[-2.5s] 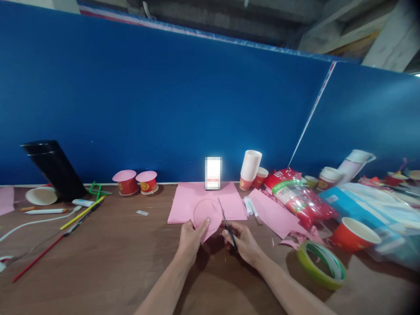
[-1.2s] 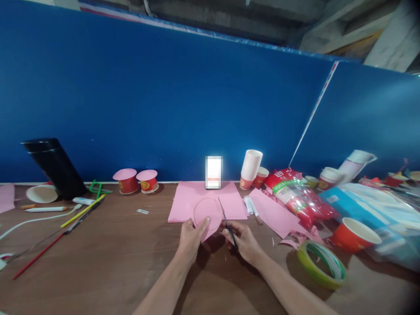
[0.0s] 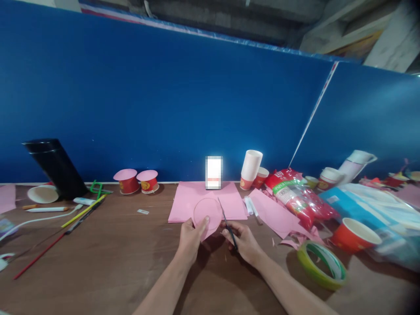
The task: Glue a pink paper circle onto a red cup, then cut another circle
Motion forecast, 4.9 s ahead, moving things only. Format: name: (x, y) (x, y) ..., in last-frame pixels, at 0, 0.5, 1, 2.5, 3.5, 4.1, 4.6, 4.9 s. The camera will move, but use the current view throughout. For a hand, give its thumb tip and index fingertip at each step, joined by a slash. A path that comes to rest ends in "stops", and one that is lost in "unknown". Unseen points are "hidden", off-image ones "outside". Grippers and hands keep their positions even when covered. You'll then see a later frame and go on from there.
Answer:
pink paper piece with traced circle: (207, 215) (206, 215) (199, 208) (204, 210) stops
black-handled scissors: (227, 226) (232, 221) hidden (234, 215) stops
right hand: (224, 231)/(221, 226) (228, 223)/(226, 219) unknown

